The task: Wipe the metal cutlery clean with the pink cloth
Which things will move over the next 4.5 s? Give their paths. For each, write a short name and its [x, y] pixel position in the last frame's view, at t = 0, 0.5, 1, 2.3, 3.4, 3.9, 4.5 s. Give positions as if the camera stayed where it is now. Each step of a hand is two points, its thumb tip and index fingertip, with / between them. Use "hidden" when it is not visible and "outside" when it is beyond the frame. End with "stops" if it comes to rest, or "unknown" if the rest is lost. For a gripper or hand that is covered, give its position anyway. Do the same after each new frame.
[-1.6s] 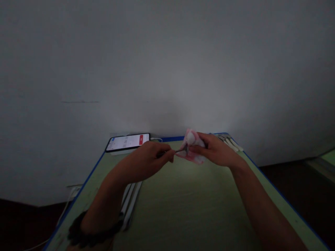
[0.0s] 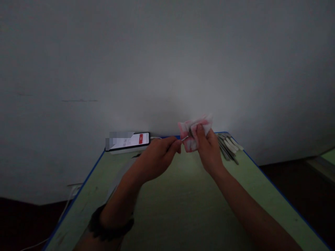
pink and white cloth: [194, 132] [192, 145] [190, 135] [191, 136] [188, 137] [184, 142] [186, 155]
metal spoon: [183, 139] [177, 150] [177, 141] [180, 141] [188, 137] [183, 142] [178, 150]
left hand: [181, 144]/[180, 154] [175, 152]/[170, 162] [177, 144]/[167, 157] [181, 143]/[173, 156] [183, 155]/[184, 163] [173, 137]/[167, 143] [167, 139]/[164, 144]
right hand: [201, 127]/[193, 130] [193, 151]/[187, 145] [194, 128]/[189, 133] [197, 130]/[190, 135] [195, 131]/[185, 137] [184, 141]/[183, 145] [185, 157]/[184, 161]

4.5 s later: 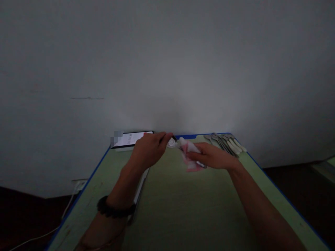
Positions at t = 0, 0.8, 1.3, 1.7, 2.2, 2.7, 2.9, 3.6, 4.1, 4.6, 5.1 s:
pink and white cloth: [191, 155] [195, 155] [195, 160] [204, 156] [204, 152] [204, 152] [204, 152] [198, 155] [189, 152] [185, 154] [184, 155]
metal spoon: [183, 149] [177, 144] [169, 136] [191, 140] [224, 145] hidden hidden hidden hidden hidden hidden
left hand: [172, 138]/[169, 143] [165, 129]/[160, 138] [154, 123]/[153, 130] [178, 133]/[176, 139] [197, 169]/[200, 151] [194, 168]/[199, 148] [194, 170]/[199, 150] [180, 163]/[178, 147] [135, 172]/[131, 166] [133, 174]/[127, 179] [137, 174]/[131, 177]
right hand: [190, 157]/[189, 160] [193, 156]/[192, 159] [194, 164]/[191, 156] [201, 145]/[194, 150] [219, 143]/[219, 144] [218, 144]/[217, 144] [218, 145]/[217, 146] [199, 152]/[199, 148] [188, 162]/[191, 153] [183, 164]/[187, 154] [182, 163]/[187, 155]

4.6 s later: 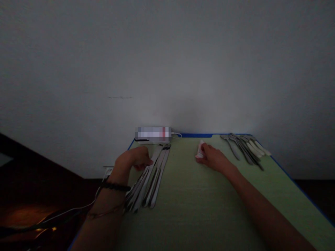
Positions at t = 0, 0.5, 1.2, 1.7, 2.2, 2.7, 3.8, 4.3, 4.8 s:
pink and white cloth: [200, 151] [199, 151] [199, 151] [199, 150] [199, 150] [201, 149] [216, 154] [211, 152] [210, 160]
metal table knife: hidden hidden [151, 165] [150, 157] [166, 171] [172, 161] [194, 163] [195, 157] [189, 155]
left hand: [152, 163]/[147, 168] [155, 165]/[150, 166] [155, 168]/[154, 165] [153, 161]/[152, 161] [174, 162]/[172, 161] [179, 157]/[179, 156] [193, 175]/[190, 175] [197, 169]/[198, 167] [192, 164]/[193, 161]
right hand: [198, 160]/[202, 151] [197, 159]/[202, 152] [197, 160]/[202, 152] [197, 160]/[202, 152] [197, 160]/[202, 152] [201, 155]/[203, 151] [214, 153]/[214, 147] [214, 146]/[214, 145] [216, 152]/[209, 142]

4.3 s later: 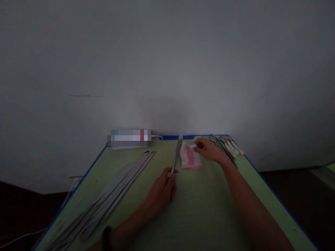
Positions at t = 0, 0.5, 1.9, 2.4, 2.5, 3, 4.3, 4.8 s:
pink and white cloth: [191, 156] [189, 165] [174, 152] [187, 142] [191, 140] [182, 150] [184, 148] [196, 146]
metal table knife: [175, 162] [169, 160] [175, 163] [179, 163] [180, 163] [176, 165] [179, 166] [183, 173]
left hand: [176, 175]/[178, 173] [171, 170]/[173, 166] [175, 174]/[176, 181] [178, 175]/[178, 183] [177, 174]/[179, 182] [177, 175]/[180, 179] [178, 174]/[178, 183] [182, 196]/[187, 180]
right hand: [195, 150]/[195, 148] [196, 155]/[190, 146] [178, 148]/[174, 149] [191, 138]/[185, 139] [193, 136]/[186, 136] [190, 142]/[179, 145] [185, 145]/[182, 148] [196, 142]/[195, 143]

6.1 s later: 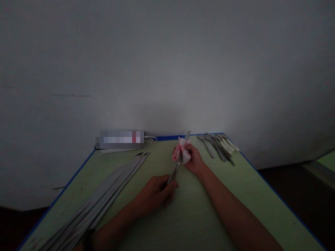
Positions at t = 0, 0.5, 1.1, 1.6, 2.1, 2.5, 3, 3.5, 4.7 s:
pink and white cloth: [181, 151] [182, 150] [177, 151] [193, 146] [180, 150] [193, 144] [194, 144] [174, 153] [169, 157]
metal table knife: [177, 165] [177, 164] [174, 167] [179, 173] [174, 165] [180, 167] [178, 166] [171, 163] [173, 150]
left hand: [177, 184]/[175, 192] [175, 178]/[175, 185] [174, 178]/[170, 191] [175, 186]/[171, 198] [170, 175]/[165, 194] [172, 184]/[165, 199] [169, 180]/[160, 196] [168, 174]/[164, 192] [168, 171]/[165, 185]
right hand: [184, 148]/[180, 148] [186, 146]/[181, 148] [178, 146]/[173, 152] [193, 141]/[192, 143] [183, 145]/[176, 148] [194, 139]/[192, 139] [196, 139]/[192, 140] [178, 147]/[168, 154] [169, 155]/[164, 158]

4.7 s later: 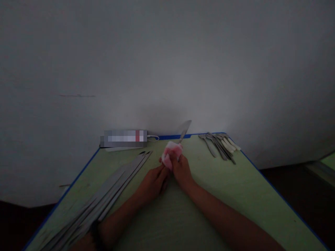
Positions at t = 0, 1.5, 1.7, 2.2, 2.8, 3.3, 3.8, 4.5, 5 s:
pink and white cloth: [171, 154] [174, 154] [176, 151] [173, 153] [174, 151] [175, 151] [178, 149] [179, 150] [175, 152]
metal table knife: [175, 148] [174, 165] [176, 168] [172, 169] [171, 169] [170, 172] [173, 180] [171, 176] [170, 176]
left hand: [170, 168]/[168, 182] [177, 186]/[165, 197] [179, 195]/[167, 204] [176, 176]/[173, 184] [174, 179]/[176, 177] [172, 171]/[170, 184] [176, 183]/[168, 196] [176, 176]/[170, 196] [176, 176]/[169, 194]
right hand: [171, 152]/[166, 155] [176, 147]/[168, 154] [176, 146]/[171, 150] [176, 147]/[167, 155] [177, 145]/[168, 152] [177, 146]/[170, 152] [181, 143]/[172, 148] [188, 141]/[173, 147] [177, 146]/[173, 149]

